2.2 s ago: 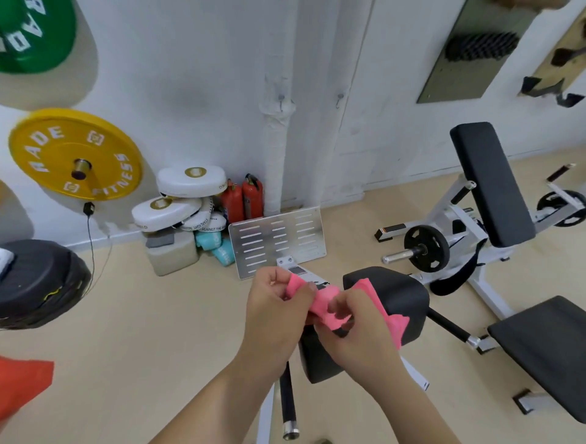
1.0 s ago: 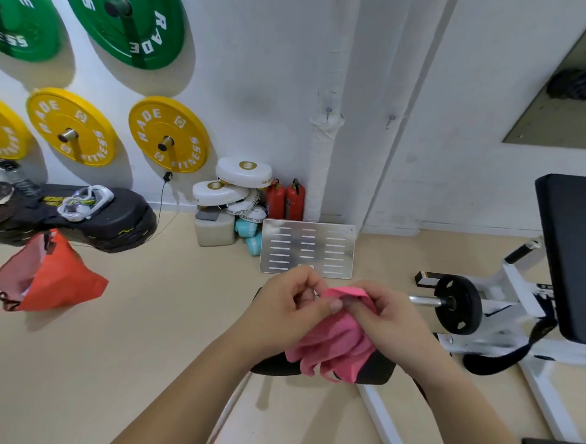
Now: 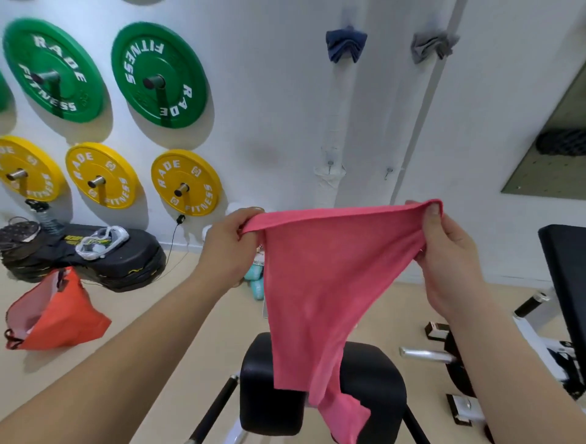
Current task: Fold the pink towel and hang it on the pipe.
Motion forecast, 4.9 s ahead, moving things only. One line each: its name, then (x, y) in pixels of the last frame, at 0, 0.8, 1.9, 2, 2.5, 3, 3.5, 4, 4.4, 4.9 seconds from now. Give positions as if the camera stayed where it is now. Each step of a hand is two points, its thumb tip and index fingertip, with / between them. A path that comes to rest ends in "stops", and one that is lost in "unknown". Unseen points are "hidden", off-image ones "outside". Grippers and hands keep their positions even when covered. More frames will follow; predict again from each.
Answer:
pink towel: (322, 279) (277, 406) (295, 350) (296, 352) (296, 356) (297, 285) (317, 259) (324, 254) (323, 253) (311, 265)
left hand: (251, 234)/(269, 217) (191, 384)/(196, 391) (264, 319)/(260, 325) (263, 324)/(260, 329) (271, 335)/(276, 333) (303, 265)/(302, 249) (303, 265)/(294, 264) (280, 241)/(282, 241) (283, 240)/(278, 241) (271, 251)/(274, 246)
right hand: (428, 205)/(404, 207) (361, 379)/(349, 388) (345, 327)/(342, 332) (342, 330)/(340, 335) (334, 333)/(334, 336) (299, 266)/(298, 261) (339, 233)/(341, 240) (364, 234)/(364, 232) (364, 252)/(356, 248) (365, 249)/(362, 247)

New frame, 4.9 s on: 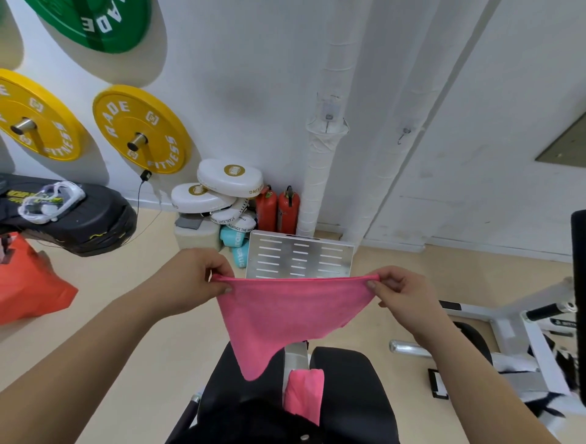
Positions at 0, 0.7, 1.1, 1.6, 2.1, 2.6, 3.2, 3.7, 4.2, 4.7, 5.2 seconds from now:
pink towel: (286, 313) (249, 388) outside outside (264, 382) (245, 418) (250, 398) (251, 388) (232, 390) (246, 390) (252, 386)
left hand: (226, 290)/(229, 284) (178, 400)/(182, 403) outside outside (192, 336)/(199, 339) (174, 420)/(183, 423) (197, 362)/(200, 367) (205, 363)/(203, 367) (199, 383)/(193, 380) (227, 366)/(225, 364) (237, 377)/(243, 363)
right hand: (369, 284)/(365, 283) (324, 419)/(322, 417) outside outside (337, 347)/(335, 347) outside (307, 378)/(306, 381) (303, 373)/(307, 360) (254, 400)/(254, 381) (270, 386)/(261, 379) (264, 383)/(267, 387)

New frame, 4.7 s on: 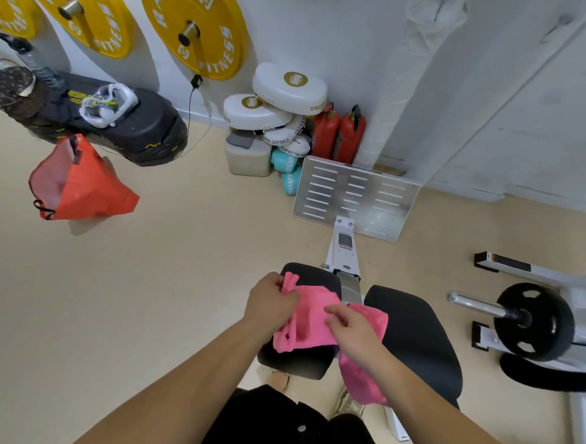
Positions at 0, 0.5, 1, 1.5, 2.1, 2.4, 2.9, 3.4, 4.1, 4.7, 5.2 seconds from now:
pink towel: (309, 318) (314, 315) (317, 312) (311, 313) (314, 311) (292, 305) (311, 297) (310, 311) (286, 418) (123, 331) outside
left hand: (292, 293)/(289, 290) (299, 304)/(305, 291) (307, 313)/(294, 308) (296, 282)/(300, 285) (310, 303)/(294, 305) (281, 291)/(276, 282) (318, 315)/(318, 294) (315, 319)/(297, 307) (269, 437)/(261, 399) (61, 355)/(68, 305) outside
right hand: (332, 318)/(322, 309) (325, 314)/(328, 318) (340, 308)/(344, 301) (304, 325)/(317, 286) (325, 313)/(333, 304) (293, 332)/(301, 303) (323, 316)/(331, 290) (323, 300)/(328, 292) (317, 428)/(323, 400) (177, 327)/(189, 294) (61, 93)/(51, 55)

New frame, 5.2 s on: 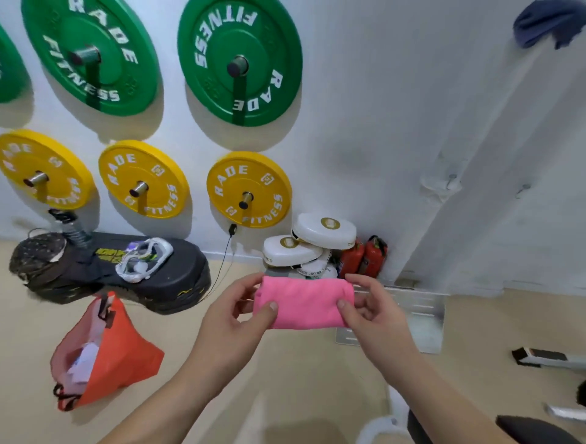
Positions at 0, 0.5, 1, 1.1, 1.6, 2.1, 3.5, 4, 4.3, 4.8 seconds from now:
pink towel: (305, 303) (412, 218) (439, 180) (439, 180) (447, 185) (435, 197) (440, 198) (441, 189) (448, 194) (448, 194)
left hand: (272, 307)/(270, 279) (392, 198)/(395, 180) (421, 161)/(423, 151) (422, 163)/(425, 154) (435, 172)/(433, 167) (428, 185)/(424, 182) (435, 185)/(438, 182) (427, 179)/(432, 175) (431, 194)/(438, 192) (458, 294)/(472, 294)
right hand: (341, 306)/(343, 281) (440, 210)/(452, 196) (459, 169)/(466, 157) (459, 170)/(465, 157) (461, 176)/(463, 168) (446, 180)/(447, 183) (461, 182)/(454, 184) (463, 174)/(458, 174) (466, 194)/(460, 198) (506, 330)/(495, 326)

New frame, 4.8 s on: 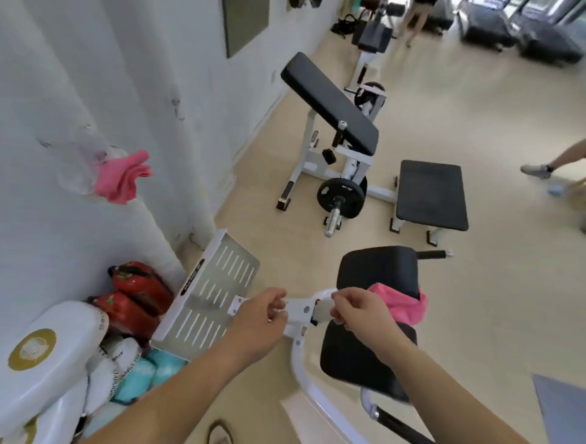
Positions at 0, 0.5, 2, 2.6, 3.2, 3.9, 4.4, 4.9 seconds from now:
pink towel: (401, 305) (401, 305) (495, 320) outside (509, 311) (520, 364) (513, 357) (426, 341)
left hand: (283, 312)/(288, 293) (427, 370)/(416, 342) (526, 323)/(505, 318) outside (561, 428)/(553, 398) outside (546, 437)/(548, 428) (414, 407)/(414, 396)
right hand: (339, 299)/(330, 303) (477, 363)/(468, 370) (500, 308)/(506, 316) outside (557, 174)/(570, 181) (564, 300)/(520, 303) (514, 293)/(517, 305) (414, 277)/(417, 283)

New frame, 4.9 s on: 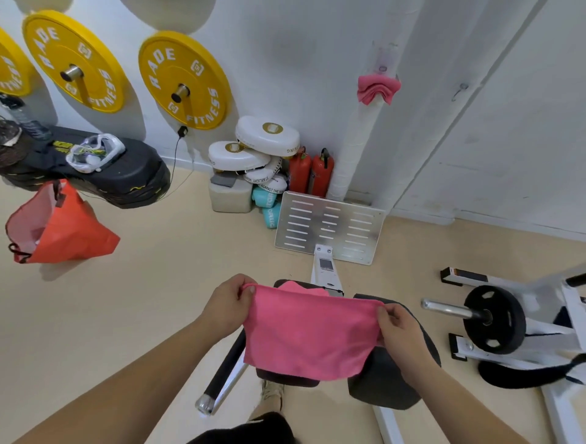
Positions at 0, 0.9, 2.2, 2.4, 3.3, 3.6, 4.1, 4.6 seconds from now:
pink towel: (309, 331) (295, 319) (298, 289) (301, 288) (400, 297) (437, 305) (445, 361) (405, 336)
left hand: (248, 287)/(256, 291) (271, 296)/(267, 293) (286, 263)/(287, 251) (298, 257)/(295, 251) (348, 288)/(358, 287) (395, 298)/(388, 289) (412, 338)/(383, 330) (362, 325)/(358, 317)
right hand: (378, 309)/(372, 316) (316, 297)/(313, 297) (299, 262)/(299, 248) (303, 258)/(304, 244) (466, 273)/(466, 262) (515, 296)/(509, 286) (526, 313)/(529, 298) (484, 303)/(488, 285)

